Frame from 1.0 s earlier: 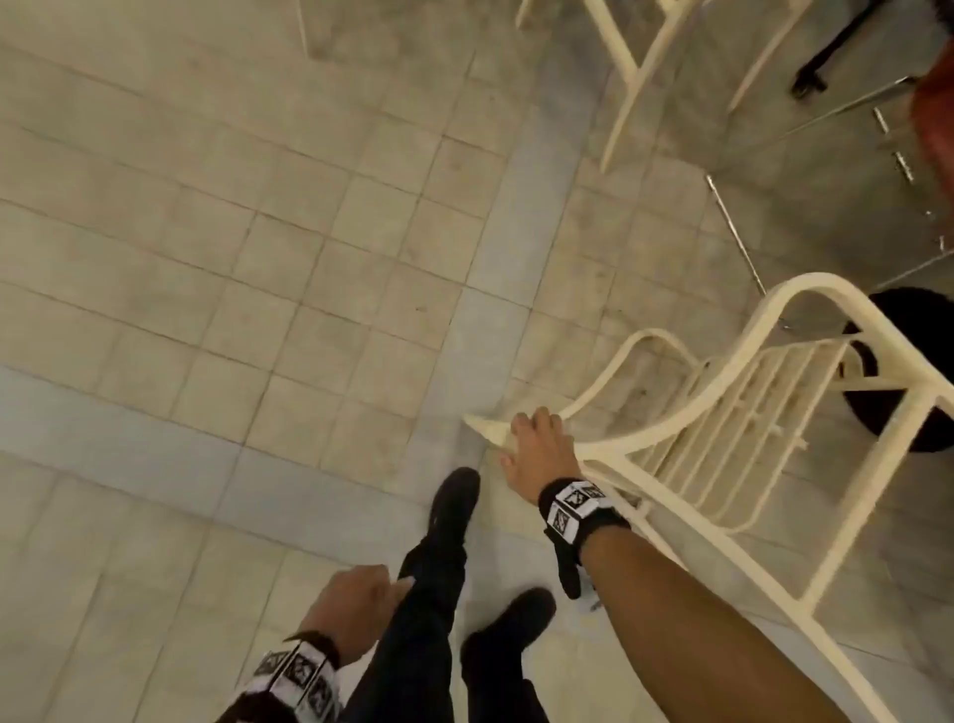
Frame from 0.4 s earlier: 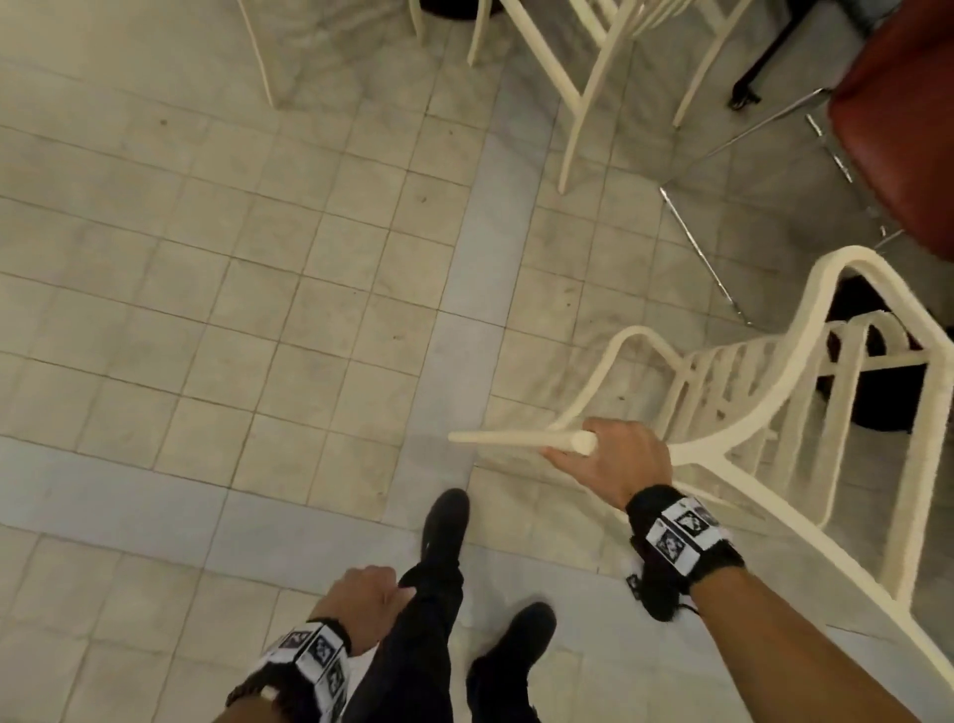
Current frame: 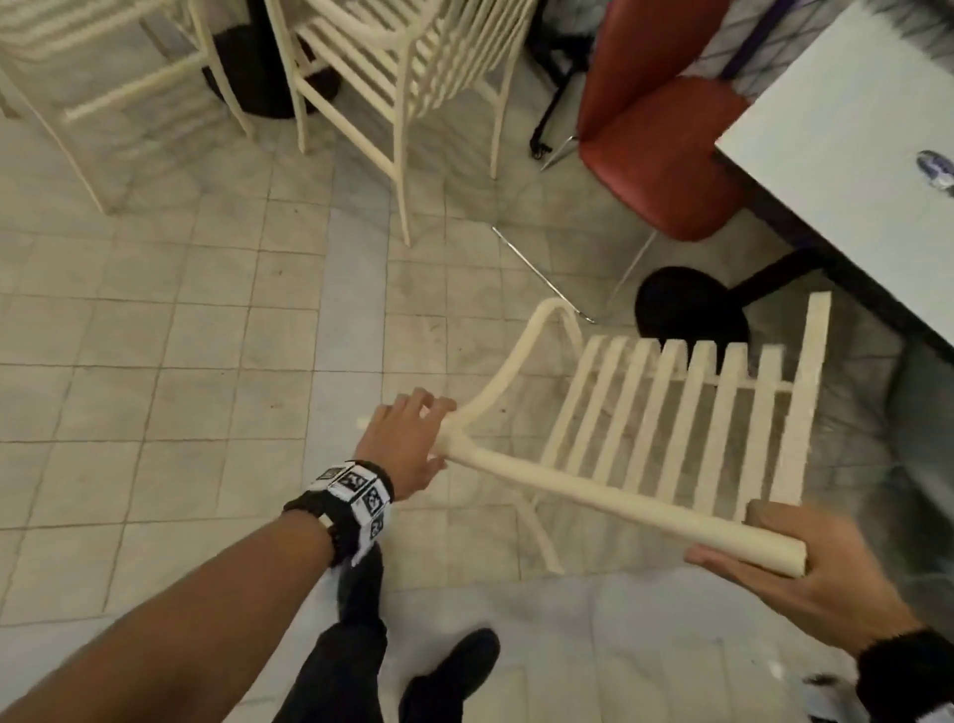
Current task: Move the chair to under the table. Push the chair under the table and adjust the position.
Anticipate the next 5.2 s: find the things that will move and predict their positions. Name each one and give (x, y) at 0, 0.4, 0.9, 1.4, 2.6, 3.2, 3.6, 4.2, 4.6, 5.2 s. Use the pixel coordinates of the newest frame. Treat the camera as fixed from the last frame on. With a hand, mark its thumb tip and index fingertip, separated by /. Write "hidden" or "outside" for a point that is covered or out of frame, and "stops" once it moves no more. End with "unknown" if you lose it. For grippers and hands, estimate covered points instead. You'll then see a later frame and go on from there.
white slatted armchair: (648, 440) (789, 568) (807, 594) (750, 584) (830, 394) (816, 392) (842, 346) (879, 342) (893, 349) (898, 350)
left hand: (445, 464)/(447, 414) (591, 553)/(580, 529) (674, 556)/(666, 528) (609, 597)/(608, 558) (771, 423)/(743, 400) (695, 329)/(667, 321) (725, 276)/(713, 281) (821, 351)/(755, 329) stops
right hand: (707, 564)/(770, 574) outside outside outside (909, 568)/(910, 564) (951, 602)/(936, 615) outside/(950, 525) (950, 477)/(936, 482) outside/(940, 488) outside/(944, 490)

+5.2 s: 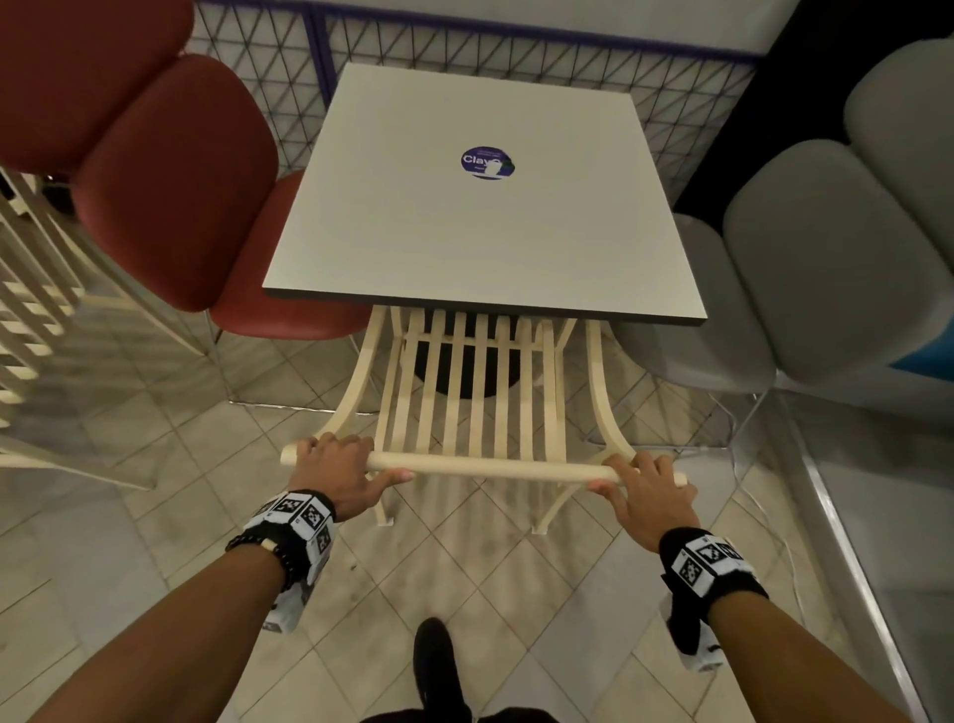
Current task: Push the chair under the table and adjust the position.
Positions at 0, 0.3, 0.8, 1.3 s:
left hand: (410, 472)/(365, 472) (409, 470)/(366, 470) (413, 471)/(369, 467) (410, 486)/(380, 449)

